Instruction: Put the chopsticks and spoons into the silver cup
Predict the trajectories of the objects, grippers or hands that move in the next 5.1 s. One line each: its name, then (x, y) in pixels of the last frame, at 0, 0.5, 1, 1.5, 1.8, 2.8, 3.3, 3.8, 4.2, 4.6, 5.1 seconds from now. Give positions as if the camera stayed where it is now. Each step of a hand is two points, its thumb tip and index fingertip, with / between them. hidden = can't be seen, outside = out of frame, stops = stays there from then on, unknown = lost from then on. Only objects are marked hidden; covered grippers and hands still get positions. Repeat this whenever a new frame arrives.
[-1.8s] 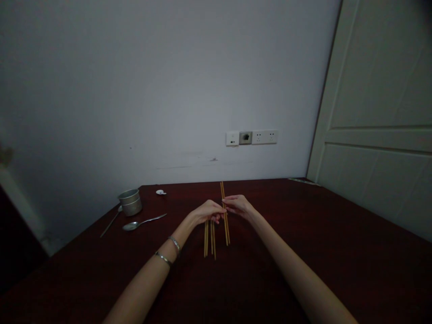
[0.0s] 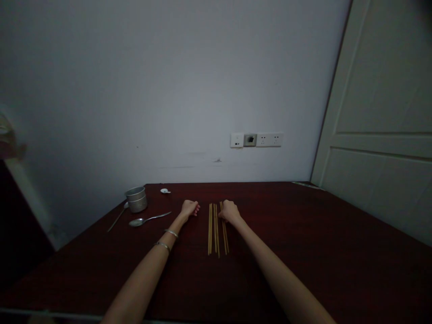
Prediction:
slim long-handled metal spoon: (119, 216) (119, 216) (119, 216) (119, 216) (119, 216) (119, 216) (119, 216) (120, 213) (121, 210) (120, 211) (159, 203)
left hand: (198, 204)/(200, 208) (198, 205)/(199, 210) (198, 206)/(199, 210) (198, 206)/(199, 211) (198, 206)/(200, 210) (175, 184)/(178, 189) (118, 193)/(119, 198) (124, 215)/(120, 217) stops
right hand: (221, 216)/(223, 210) (220, 216)/(223, 211) (220, 217)/(222, 213) (219, 218)/(222, 213) (220, 215)/(223, 213) (240, 209)/(241, 205) unknown

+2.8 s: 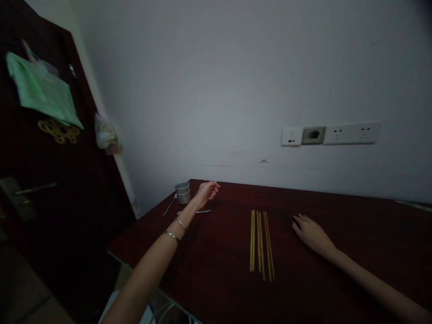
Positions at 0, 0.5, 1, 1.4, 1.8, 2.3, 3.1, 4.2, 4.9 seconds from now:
slim long-handled metal spoon: (170, 204) (170, 204) (171, 202) (172, 200) (171, 201) (201, 200) (282, 198) (292, 199) (290, 215)
left hand: (216, 183)/(219, 189) (170, 185)/(170, 189) (174, 204)/(171, 204) stops

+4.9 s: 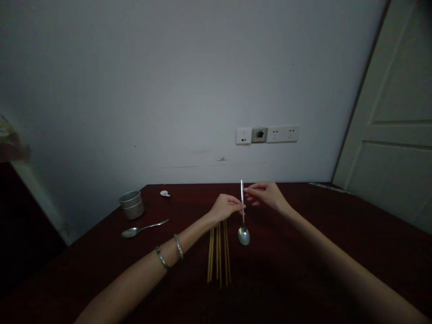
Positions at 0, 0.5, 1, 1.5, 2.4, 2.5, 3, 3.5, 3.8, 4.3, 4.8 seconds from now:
slim long-handled metal spoon: (243, 212) (239, 216) (234, 230) (232, 231) stops
left hand: (247, 207)/(245, 210) (242, 211)/(240, 214) (208, 195)/(210, 202) (204, 200)/(206, 207) (205, 203)/(207, 211) (205, 204)/(207, 211) (205, 204)/(206, 212) (204, 204)/(206, 212) (200, 204)/(203, 207) (146, 228)/(153, 225) (145, 227)/(150, 226)
right hand: (244, 190)/(246, 192) (235, 198)/(238, 200) (231, 215)/(233, 216) (227, 221)/(229, 217) (224, 222)/(229, 219) (223, 221)/(228, 219) (224, 222)/(230, 221) (241, 200)/(244, 202) (248, 214)/(248, 207) stops

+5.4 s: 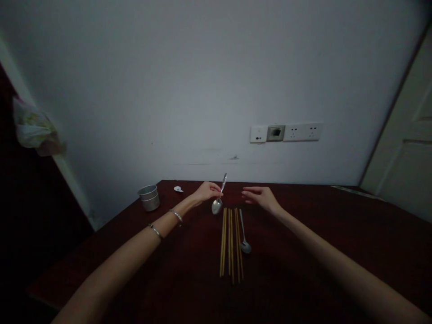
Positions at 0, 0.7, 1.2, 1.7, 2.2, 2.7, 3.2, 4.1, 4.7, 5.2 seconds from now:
wide metal tablespoon: (221, 193) (251, 210) (252, 219) (250, 224) (251, 229) stops
white ceramic soup spoon: (178, 189) (178, 189) (178, 189) (178, 189) (178, 189) (178, 189) (178, 189) (178, 189) (182, 186) (209, 178)
left hand: (223, 196)/(221, 194) (255, 211)/(252, 210) (227, 194)/(228, 197) (220, 196)/(221, 200) (221, 197)/(222, 201) (223, 199)/(224, 204) (219, 198)/(220, 203) (182, 190)/(182, 192) (185, 190)/(185, 190) (200, 173)/(199, 176)
right hand: (244, 193)/(243, 190) (249, 195)/(250, 195) (247, 205)/(250, 206) (244, 211)/(249, 212) (243, 217)/(252, 219) (244, 216)/(251, 219) (259, 197)/(262, 206) (277, 218)/(275, 213) stops

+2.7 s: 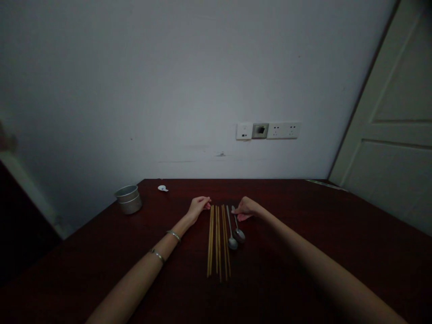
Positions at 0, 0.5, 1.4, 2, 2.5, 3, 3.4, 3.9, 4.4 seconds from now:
white ceramic soup spoon: (163, 188) (163, 188) (163, 188) (166, 186) (195, 176) (219, 188) (234, 205) (243, 209) (244, 217)
left hand: (210, 198)/(211, 202) (206, 196)/(207, 201) (166, 190)/(166, 192) (170, 190)/(170, 189) (186, 171)/(185, 175) (214, 170)/(211, 177) (234, 184)/(231, 191) (222, 185)/(223, 192) (201, 193)/(202, 199)
right hand: (230, 213)/(237, 216) (245, 193)/(248, 202) (261, 213)/(260, 208) (262, 212)/(260, 208) (262, 211)/(259, 208) (255, 203)/(252, 204) (235, 198)/(234, 199) (242, 200)/(242, 205) (243, 209)/(244, 214)

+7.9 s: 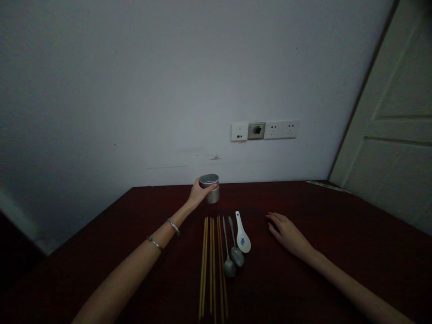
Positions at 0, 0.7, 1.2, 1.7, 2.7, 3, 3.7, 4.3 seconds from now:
silver metal cup: (210, 188) (222, 194) stops
left hand: (215, 185)/(208, 178) (228, 192)/(222, 184) (226, 194)/(220, 185) (226, 194)/(219, 184) (204, 232)/(200, 237) (205, 233)/(198, 240) (210, 233)/(202, 234) (210, 232)/(205, 233)

